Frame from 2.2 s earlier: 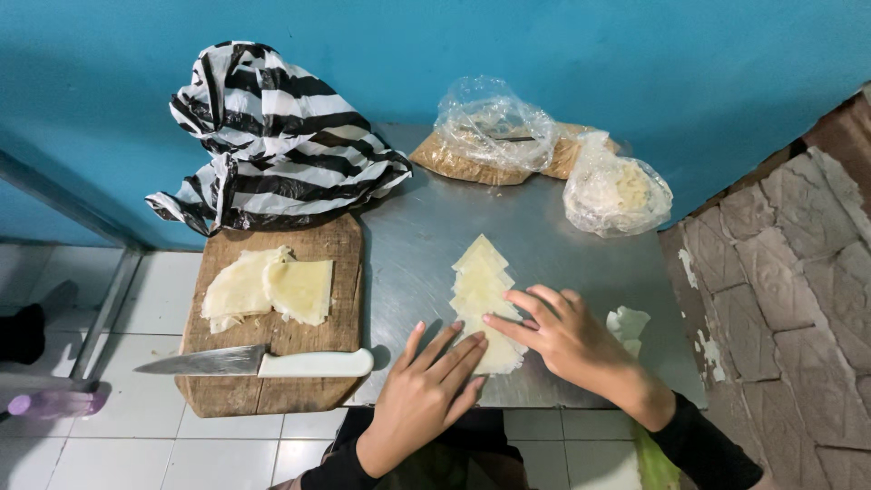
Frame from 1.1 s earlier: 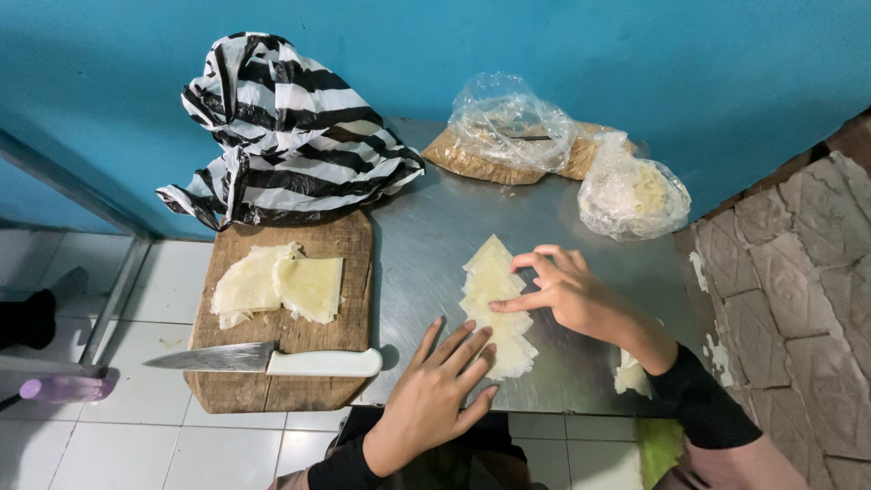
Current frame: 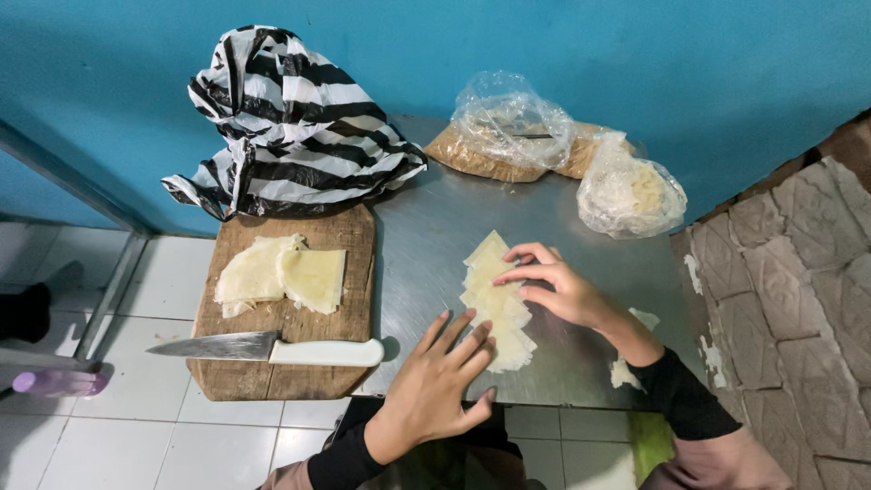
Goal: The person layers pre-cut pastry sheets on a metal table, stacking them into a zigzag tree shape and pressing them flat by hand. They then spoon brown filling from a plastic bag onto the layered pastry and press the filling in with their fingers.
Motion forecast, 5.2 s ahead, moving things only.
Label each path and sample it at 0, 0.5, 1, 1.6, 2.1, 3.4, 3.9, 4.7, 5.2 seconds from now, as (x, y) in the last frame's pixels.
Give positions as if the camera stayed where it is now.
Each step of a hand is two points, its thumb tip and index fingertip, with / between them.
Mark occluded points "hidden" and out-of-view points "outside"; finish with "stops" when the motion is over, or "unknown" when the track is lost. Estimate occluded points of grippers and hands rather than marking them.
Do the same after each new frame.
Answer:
left hand: (491, 393)/(489, 344) (487, 396)/(489, 344) (485, 395)/(489, 345) (488, 391)/(489, 341) (486, 385)/(487, 340) (480, 376)/(479, 330) (479, 379)/(482, 333) (489, 383)/(489, 334) (491, 386)/(491, 338)
right hand: (524, 294)/(500, 285) (536, 285)/(493, 286) (540, 274)/(498, 265) (538, 282)/(487, 274) (551, 240)/(508, 226) (636, 207)/(646, 207) (597, 249)/(577, 240) (541, 268)/(489, 243) (561, 236)/(495, 229)

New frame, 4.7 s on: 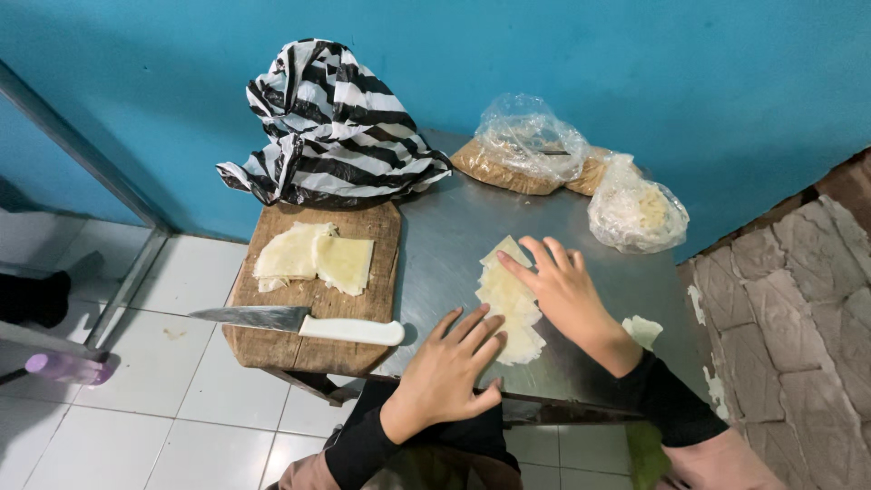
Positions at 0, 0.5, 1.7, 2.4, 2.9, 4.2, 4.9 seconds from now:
left hand: (496, 382)/(498, 336) (498, 386)/(500, 339) (378, 400)/(377, 408) (377, 403)/(379, 411) (380, 399)/(382, 406) (507, 378)/(501, 341) (508, 337)/(497, 290)
right hand: (549, 280)/(501, 253) (569, 250)/(507, 240) (538, 324)/(500, 321) (536, 331)/(506, 317) (539, 333)/(504, 313) (522, 304)/(497, 292) (525, 287)/(498, 288)

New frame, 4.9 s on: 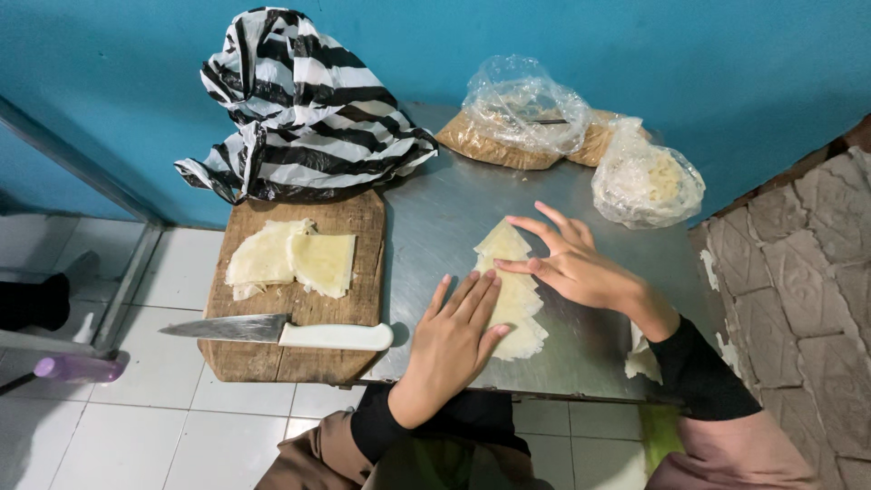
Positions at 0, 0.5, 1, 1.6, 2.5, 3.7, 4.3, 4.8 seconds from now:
left hand: (510, 325)/(496, 276) (506, 324)/(494, 278) (505, 324)/(495, 278) (495, 319)/(494, 277) (496, 315)/(492, 266) (480, 345)/(492, 322) stops
right hand: (527, 270)/(499, 271) (526, 251)/(501, 248) (533, 228)/(507, 230) (563, 214)/(558, 178) (655, 210)/(659, 206) (556, 305)/(503, 300) (554, 282)/(500, 278) (563, 255)/(503, 252)

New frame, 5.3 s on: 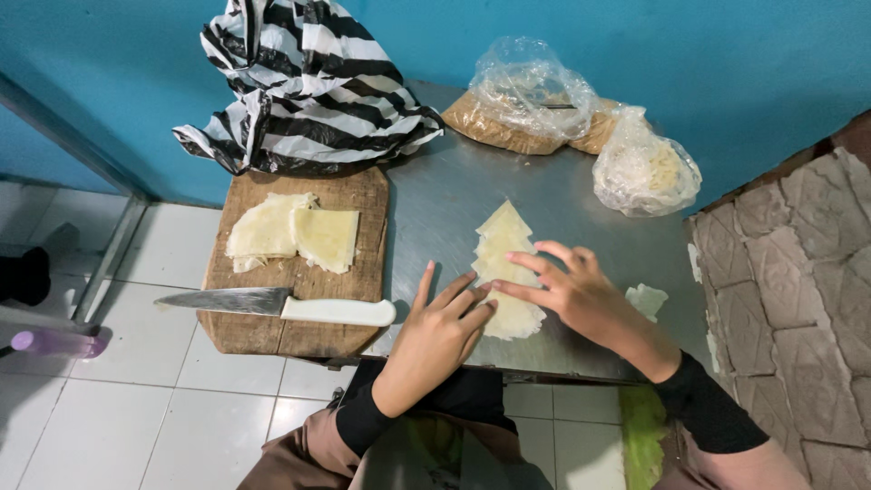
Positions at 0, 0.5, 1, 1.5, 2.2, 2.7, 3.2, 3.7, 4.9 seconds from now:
small dark spoon: (553, 106) (553, 106) (553, 106) (553, 106) (553, 106) (553, 106) (558, 116) (540, 96) (533, 120)
left hand: (481, 323)/(491, 305) (479, 320)/(490, 303) (480, 323)/(492, 302) (479, 323)/(491, 303) (484, 326)/(489, 303) (485, 321)/(478, 301) (479, 322)/(473, 308) (477, 322)/(471, 310) (480, 324)/(473, 317)
right hand: (542, 285)/(493, 282) (565, 278)/(518, 272) (543, 289)/(498, 281) (546, 294)/(498, 293) (591, 288)/(530, 295) (577, 124)/(571, 115) (572, 130)/(575, 113) (528, 99)/(532, 95) (555, 103)/(542, 112)

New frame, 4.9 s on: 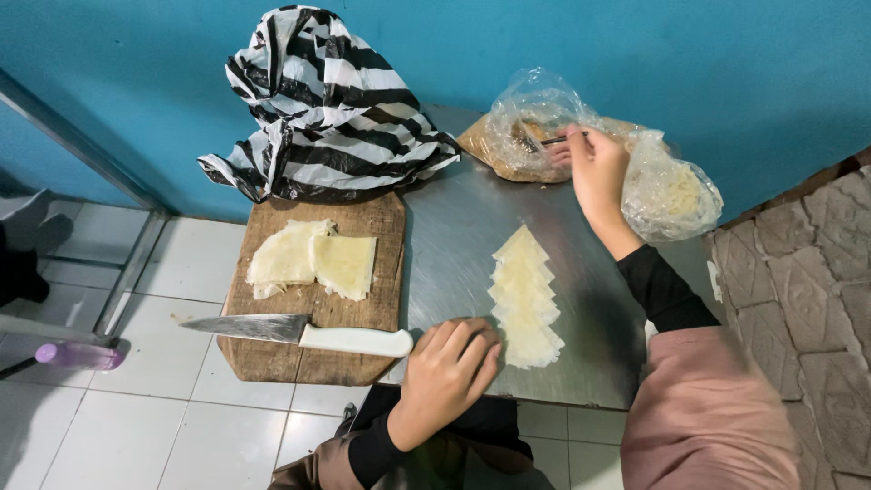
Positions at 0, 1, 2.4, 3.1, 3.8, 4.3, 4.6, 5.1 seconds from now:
small dark spoon: (548, 142) (612, 180) (543, 334) (538, 341) (542, 355) (552, 344) (552, 345) (553, 354)
left hand: (496, 349)/(489, 341) (482, 331)/(477, 330) (489, 345)/(485, 328) (493, 351)/(492, 335) stops
right hand: (570, 125)/(557, 132) (667, 181)/(642, 185) (586, 336)/(568, 329) (577, 355)/(565, 343) (581, 365)/(569, 357) (591, 354)/(580, 342) (594, 360)/(583, 349) (593, 363)/(583, 356)

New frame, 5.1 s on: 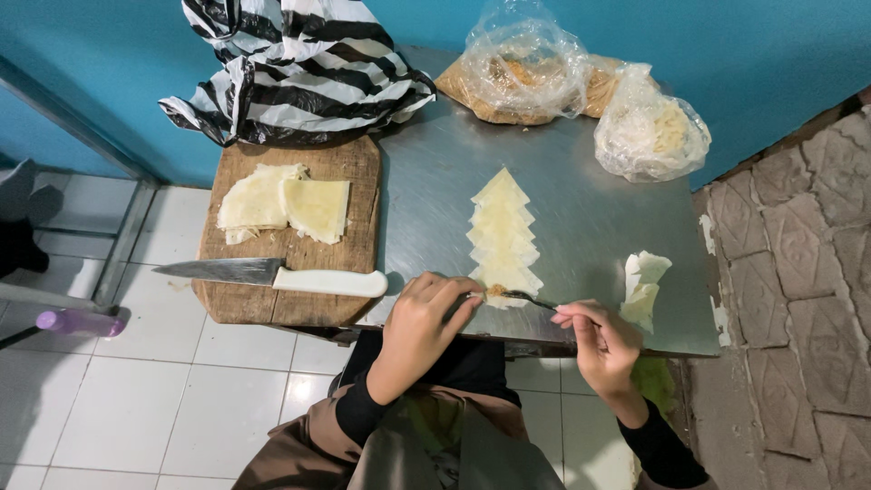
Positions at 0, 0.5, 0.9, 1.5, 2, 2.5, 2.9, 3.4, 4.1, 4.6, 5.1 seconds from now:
small dark spoon: (538, 302) (532, 299) (530, 293) (529, 296) (567, 255) (560, 48) (544, 73) (554, 65) (533, 269) (530, 276) (528, 288)
right hand: (577, 310)/(568, 304) (569, 311)/(560, 304) (561, 310)/(553, 301) (563, 312)/(554, 303) (604, 275)/(594, 257) (571, 24)/(565, 34) (560, 45)/(549, 60) (588, 42)/(570, 56) (575, 264)/(557, 263) (570, 280)/(555, 274) (565, 301)/(553, 289)

